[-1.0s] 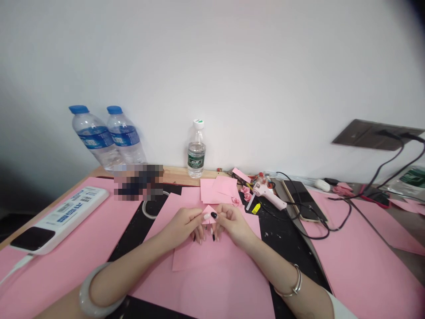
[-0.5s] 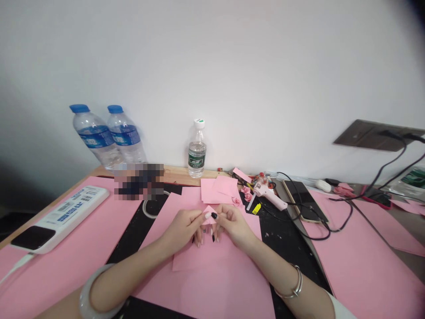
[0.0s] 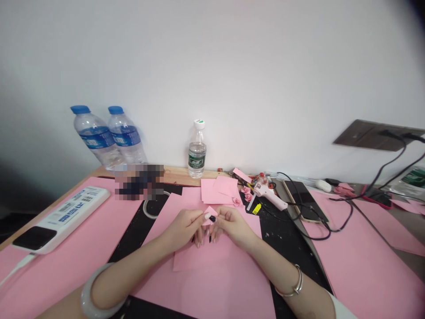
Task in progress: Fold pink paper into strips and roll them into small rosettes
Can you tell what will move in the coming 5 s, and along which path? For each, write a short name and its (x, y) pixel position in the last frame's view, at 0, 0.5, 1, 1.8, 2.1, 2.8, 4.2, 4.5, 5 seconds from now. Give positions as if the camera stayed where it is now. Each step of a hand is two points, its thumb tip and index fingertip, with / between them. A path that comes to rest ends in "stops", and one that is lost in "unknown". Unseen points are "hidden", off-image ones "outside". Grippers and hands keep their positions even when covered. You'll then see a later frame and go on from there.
left hand: (211, 213)/(205, 231) (210, 213)/(206, 231) (208, 210)/(205, 229) (209, 209)/(205, 229) (209, 207)/(206, 228) (214, 221)/(202, 227) (210, 213)/(199, 228) (210, 211)/(204, 229) (205, 205)/(202, 214)
right hand: (211, 218)/(212, 222) (208, 220)/(214, 221) (210, 216)/(213, 222) (211, 214)/(208, 210) (211, 215)/(208, 213) (211, 212)/(216, 221) (218, 214)/(218, 223) (212, 221)/(214, 229) (217, 209)/(220, 224)

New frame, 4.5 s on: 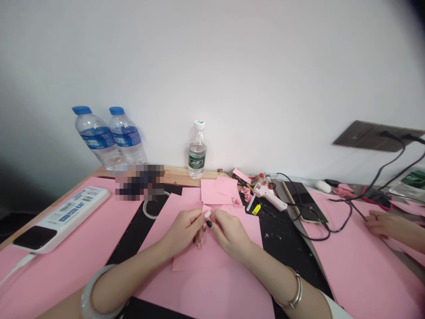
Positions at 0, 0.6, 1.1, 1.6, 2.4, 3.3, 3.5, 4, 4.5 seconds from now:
small folded pink paper: (208, 214) (211, 211) (208, 212) (210, 212) (211, 217) (206, 217) (206, 217) (206, 217) (210, 223)
left hand: (210, 212)/(204, 230) (205, 205)/(202, 214) (207, 212)/(205, 226) (205, 216)/(198, 230) unknown
right hand: (212, 222)/(214, 230) (217, 210)/(220, 224) (215, 215)/(214, 206) (218, 218)/(212, 208) (221, 216)/(213, 212) (218, 226)/(207, 213) (218, 225)/(206, 213) (219, 223)/(206, 212) (215, 213)/(221, 227)

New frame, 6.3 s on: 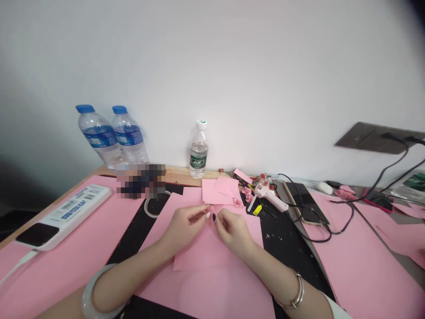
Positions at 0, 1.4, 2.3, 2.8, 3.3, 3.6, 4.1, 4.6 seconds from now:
left hand: (208, 214)/(213, 207) (211, 206)/(209, 227) (214, 218)/(214, 234) (216, 220)/(213, 233) (217, 220)/(211, 233) stops

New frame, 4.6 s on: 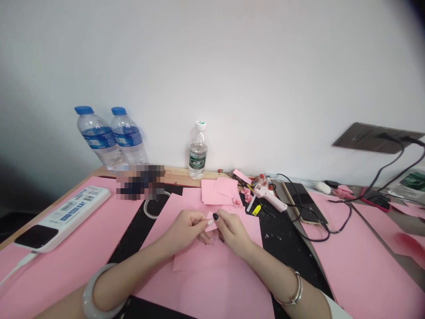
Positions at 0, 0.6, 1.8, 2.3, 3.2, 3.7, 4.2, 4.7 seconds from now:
left hand: (217, 220)/(209, 232) (219, 225)/(208, 230) (215, 216)/(220, 214) (215, 217)/(221, 214) (216, 214)/(220, 223) (216, 217)/(217, 227) (217, 220)/(214, 230) (218, 220)/(218, 230)
right hand: (216, 216)/(220, 229) (217, 214)/(223, 226) (214, 216)/(207, 209) (217, 215)/(216, 219) (217, 212)/(220, 218) (217, 210)/(221, 217) (214, 213)/(220, 221) (214, 212)/(220, 217)

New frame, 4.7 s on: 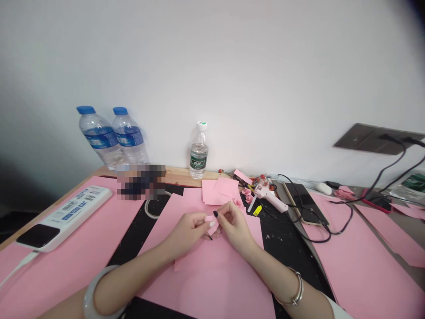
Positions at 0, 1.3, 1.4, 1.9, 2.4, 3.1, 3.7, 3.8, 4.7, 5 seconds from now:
small folded pink paper: (212, 224) (211, 223) (210, 225) (210, 217) stops
left hand: (219, 221)/(218, 230) (217, 220)/(213, 229) (215, 222)/(210, 229) (213, 212)/(209, 225) (215, 214)/(215, 220) (215, 215)/(214, 221) (215, 217)/(216, 218) (215, 216)/(215, 218) (215, 217)/(216, 213) (215, 222)/(213, 212)
right hand: (215, 212)/(221, 217) (216, 214)/(223, 226) (216, 216)/(222, 227) (226, 208)/(224, 213) (217, 215)/(223, 222) (214, 221)/(218, 229) (217, 215)/(222, 226) (217, 216)/(223, 227) (217, 216)/(222, 226) (220, 221)/(221, 228)

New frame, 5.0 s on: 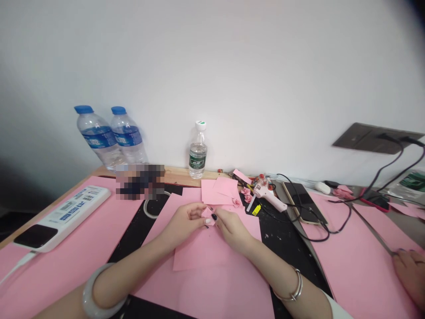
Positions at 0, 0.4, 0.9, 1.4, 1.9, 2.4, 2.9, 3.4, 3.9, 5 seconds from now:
left hand: (214, 221)/(212, 211) (215, 218)/(213, 210) (208, 204)/(210, 206) (213, 216)/(215, 207) (212, 216)/(216, 206) (214, 216)/(214, 209) (216, 220)/(214, 211) (215, 218)/(212, 213) stops
right hand: (219, 220)/(220, 227) (221, 212)/(219, 221) (219, 217)/(212, 219) (211, 220)/(209, 216) (213, 218)/(208, 218) (217, 212)/(220, 218) (219, 212)/(222, 219) (216, 212)/(221, 216) (217, 213)/(221, 223) (219, 215)/(221, 224)

